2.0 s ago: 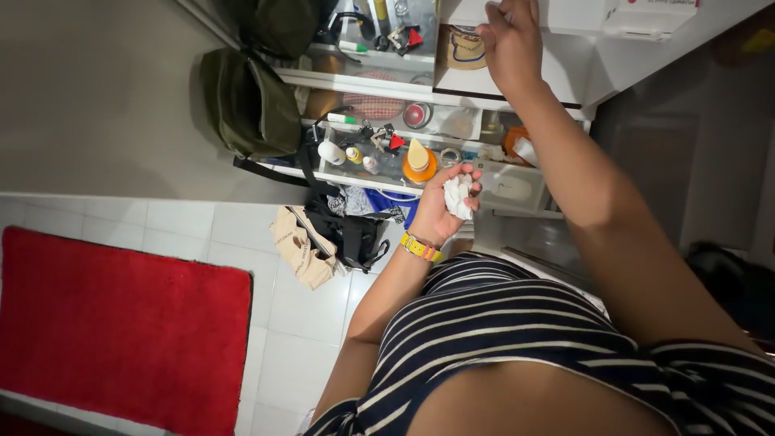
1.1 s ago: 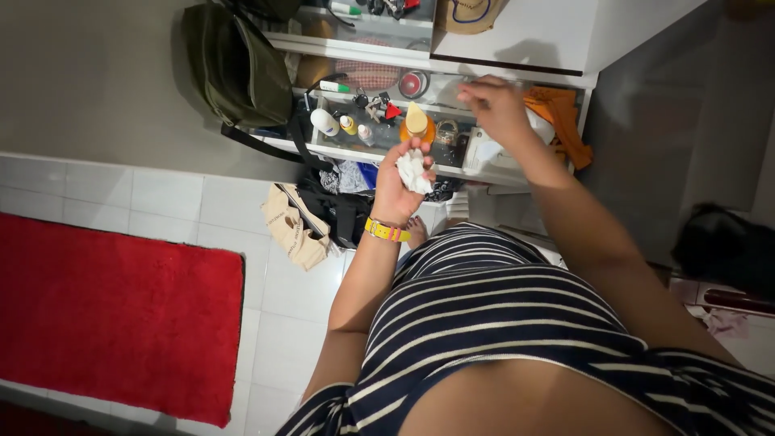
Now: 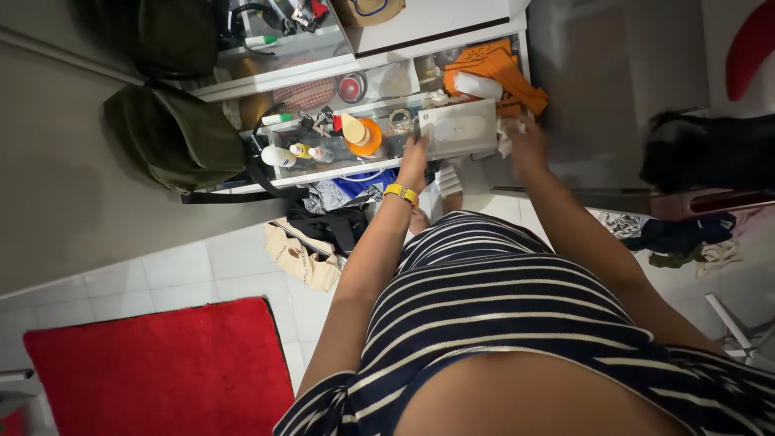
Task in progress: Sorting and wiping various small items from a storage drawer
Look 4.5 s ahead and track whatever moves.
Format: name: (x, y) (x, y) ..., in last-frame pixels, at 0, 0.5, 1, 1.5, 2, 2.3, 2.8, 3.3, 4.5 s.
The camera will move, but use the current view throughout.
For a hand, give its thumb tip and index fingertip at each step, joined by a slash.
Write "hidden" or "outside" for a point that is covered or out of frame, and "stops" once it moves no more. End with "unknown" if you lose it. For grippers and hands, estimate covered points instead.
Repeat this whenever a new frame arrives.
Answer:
crumpled white wipe: (507, 134) (520, 86) (514, 54) (514, 53) (514, 52) (514, 52) (514, 89) (487, 93) (407, 118)
white computer mouse box: (459, 128) (459, 89) (444, 85) (438, 80) (434, 68) (430, 73) (409, 68) (415, 74) (433, 53)
translucent Apple sticker sheet: (460, 128) (462, 91) (448, 89) (446, 82) (445, 69) (444, 69) (488, 61) hidden hidden
left hand: (428, 134)/(414, 133) (430, 119)/(413, 111) (427, 120)/(414, 112) (426, 122)/(403, 108) (418, 119)/(394, 107) (418, 124)/(394, 114) (401, 115)/(377, 104) (397, 120)/(365, 87) (391, 111)/(374, 75)
right hand: (505, 125)/(506, 116) (507, 77)/(514, 63) (495, 61)/(507, 39) (459, 69)/(441, 59) (441, 93)/(423, 83) (530, 15)/(509, 10) (514, 59)/(516, 61) (502, 81)/(512, 66) (420, 113)/(406, 103)

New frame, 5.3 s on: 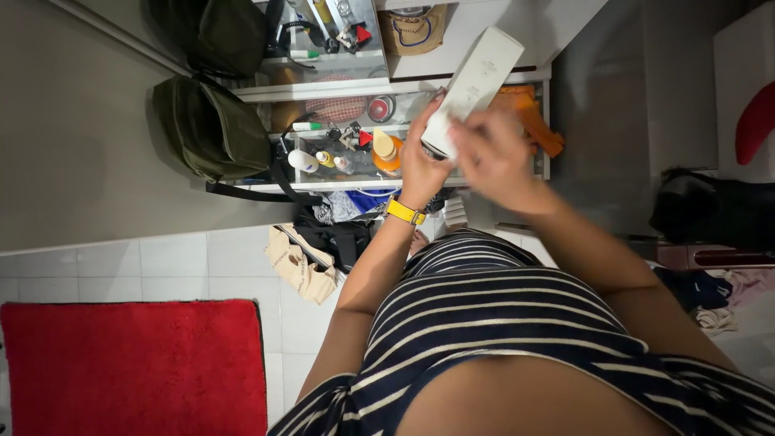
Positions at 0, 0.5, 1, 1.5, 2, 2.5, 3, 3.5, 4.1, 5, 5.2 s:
crumpled white wipe: (446, 126) (549, 54) (503, 90) (455, 145) (483, 73) (515, 71) (458, 147) (490, 134) (497, 59) (540, 147) (546, 159)
white computer mouse box: (473, 91) (485, 117) (490, 124) (490, 108) (460, 115) (464, 107) (460, 85) (478, 106) (471, 128) (509, 98) (520, 98)
left hand: (456, 140)/(437, 102) (475, 167)/(449, 121) (496, 162)/(471, 109) (470, 144)/(453, 115) (459, 127)/(456, 104) (444, 105)/(475, 92) (425, 99)/(487, 99) (418, 88)/(497, 95) (446, 118)/(472, 115) (517, 95)/(482, 63) (513, 94)/(469, 54)
right hand: (458, 129)/(454, 120) (542, 52)/(546, 49) (520, 92)/(516, 89) (467, 136)/(453, 129) (495, 106)/(488, 67) (526, 114)/(534, 82) (483, 162)/(469, 155) (505, 155)/(500, 142) (508, 103)/(504, 75) (501, 133)/(518, 118) (533, 138)/(538, 114)

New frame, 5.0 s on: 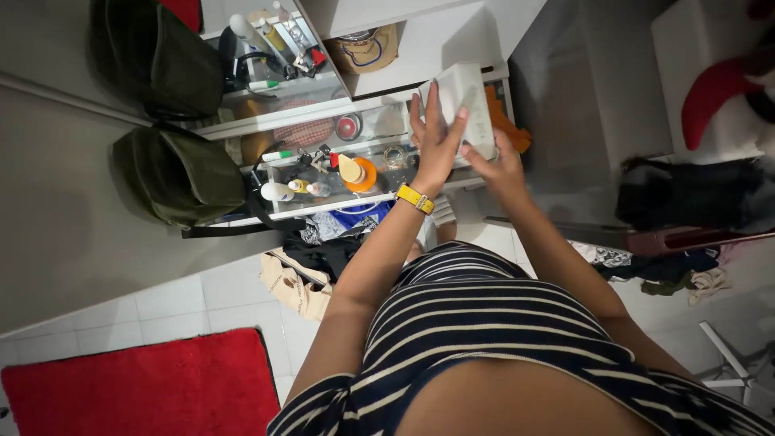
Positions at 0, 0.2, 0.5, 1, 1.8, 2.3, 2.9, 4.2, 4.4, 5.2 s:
crumpled white wipe: (500, 156) (509, 165) (517, 150) (497, 158) (487, 90) (481, 89) (484, 104) (482, 128) (471, 136) (495, 144)
white computer mouse box: (461, 114) (474, 111) (473, 125) (451, 102) (462, 50) (473, 35) stops
translucent Apple sticker sheet: hidden hidden hidden hidden hidden hidden hidden (460, 111) (458, 108) (434, 90)
left hand: (466, 113)/(429, 84) (463, 111)/(416, 76) (470, 136)/(451, 84) (432, 109)/(410, 106) (450, 65)/(434, 74) (458, 64)/(440, 61) (441, 83)/(437, 75) (422, 138)/(415, 139) (422, 146)/(419, 145) (423, 95)/(421, 94)
right hand: (459, 148)/(475, 130) (493, 147)/(495, 122) (497, 169)/(507, 127) (483, 142)/(496, 127) (486, 62)/(488, 70) (477, 56)/(491, 50) (465, 106)/(470, 93) (469, 123)/(474, 115) (457, 119)/(472, 104) (501, 111)/(487, 112)

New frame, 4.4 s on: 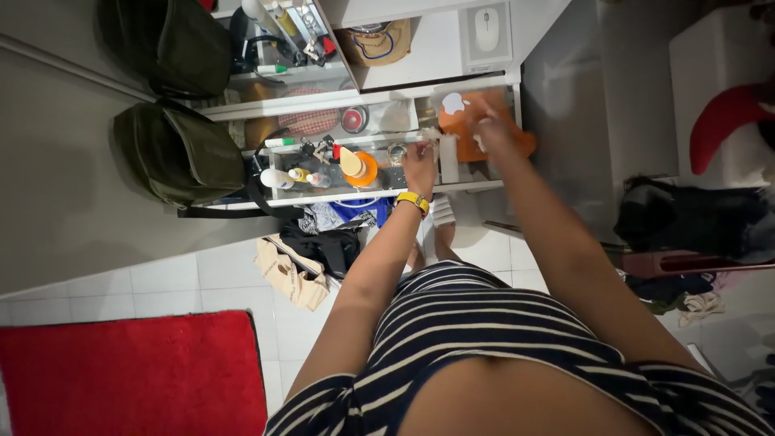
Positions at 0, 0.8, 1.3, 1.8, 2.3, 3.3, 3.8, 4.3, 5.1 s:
crumpled white wipe: (481, 140) (504, 151) (504, 133) (498, 94) (494, 77) (451, 154) (431, 199) (422, 257) (441, 248)
translucent Apple sticker sheet: (470, 110) (448, 90) (473, 86) (485, 51) (489, 49) (493, 39) (493, 39) hidden hidden
small white gauze roll: (448, 159) (448, 159) (448, 159) (448, 159) (448, 159) (450, 150) (451, 146) (437, 231) (458, 236)
left hand: (430, 146)/(427, 144) (436, 95)/(434, 93) (455, 79)/(449, 70) (467, 66)/(458, 48) (473, 63)/(463, 52) (444, 148)/(439, 142) (420, 195)/(416, 188) (408, 250)/(417, 241) (441, 244)/(438, 243)
right hand: (468, 122)/(484, 107) (514, 118)/(499, 117) (493, 105)/(494, 106) (500, 69)/(496, 73) (501, 54)/(496, 58) (463, 141)/(469, 121) (443, 161)/(453, 155) (437, 242)/(442, 234) (459, 240)/(465, 231)

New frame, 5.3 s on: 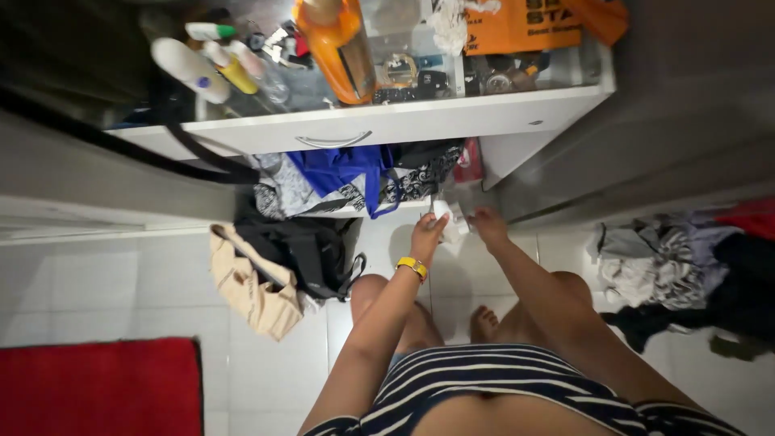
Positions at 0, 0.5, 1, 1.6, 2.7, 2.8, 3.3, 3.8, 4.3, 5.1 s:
crumpled white wipe: (446, 223) (439, 219) (427, 232) (428, 245) (418, 256) (417, 257) (422, 255) (415, 245) (389, 177) outside
small white gauze roll: (465, 218) (450, 195) (442, 211) (439, 221) (433, 239) (435, 240) (469, 238) (505, 232) (586, 92) outside
clear gauze packet with blue label: (448, 211) (448, 211) (448, 211) (448, 211) (433, 254) (432, 255) (452, 241) (470, 225) (518, 64) outside
left hand: (448, 213)/(442, 218) (442, 209)/(436, 211) (431, 230)/(427, 233) (428, 237)/(425, 240) (417, 248)/(413, 252) (418, 247)/(413, 251) (419, 242)/(415, 248) (407, 236)/(409, 239) (377, 165)/(391, 173) outside
right hand: (466, 215)/(475, 206) (449, 202)/(469, 192) (449, 196)/(466, 199) (461, 196)/(462, 196) (432, 250)/(440, 230) (432, 250)/(440, 235) (451, 241)/(465, 230) (474, 229)/(495, 206) (580, 49)/(563, 53) outside

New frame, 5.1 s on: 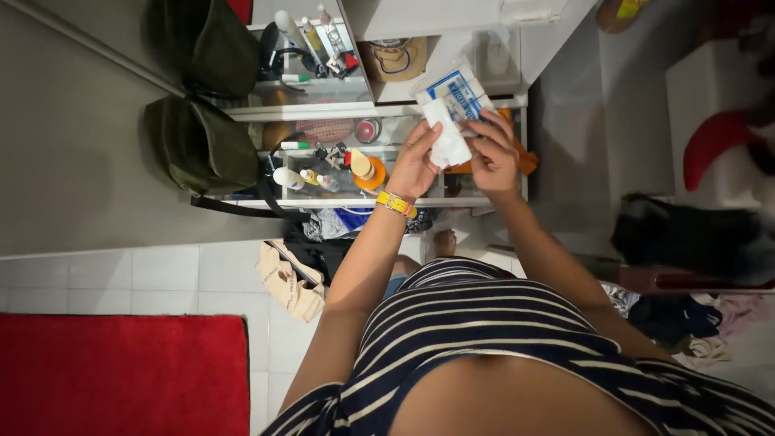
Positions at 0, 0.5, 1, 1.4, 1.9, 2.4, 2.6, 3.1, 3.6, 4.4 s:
crumpled white wipe: (447, 139) (412, 133) (384, 130) (374, 123) (393, 139) (390, 122) (392, 119) (409, 120) (411, 114) (427, 137)
small white gauze roll: (453, 152) (447, 90) (450, 92) (456, 132) (481, 96) (409, 97) (413, 108) hidden hidden hidden
clear gauze packet with blue label: (455, 97) (410, 83) (411, 105) (415, 122) (407, 133) (409, 137) (410, 139) (426, 145) (438, 153) (460, 151)
left hand: (439, 124)/(446, 118) (420, 113)/(415, 94) (398, 123)/(377, 79) (398, 118)/(391, 88) (377, 135)/(399, 130) (376, 128)/(403, 120) (381, 129)/(405, 121) (402, 124)/(412, 112) (405, 123)/(417, 110) (461, 138)/(446, 128)
right hand: (475, 141)/(461, 138) (446, 109)/(451, 101) (450, 108)/(452, 95) (445, 134)/(453, 127) (475, 112)/(477, 101) (430, 103)/(434, 94) (438, 121)/(434, 112) (444, 116)/(442, 115) (456, 102)/(448, 114) (473, 123)/(475, 116)

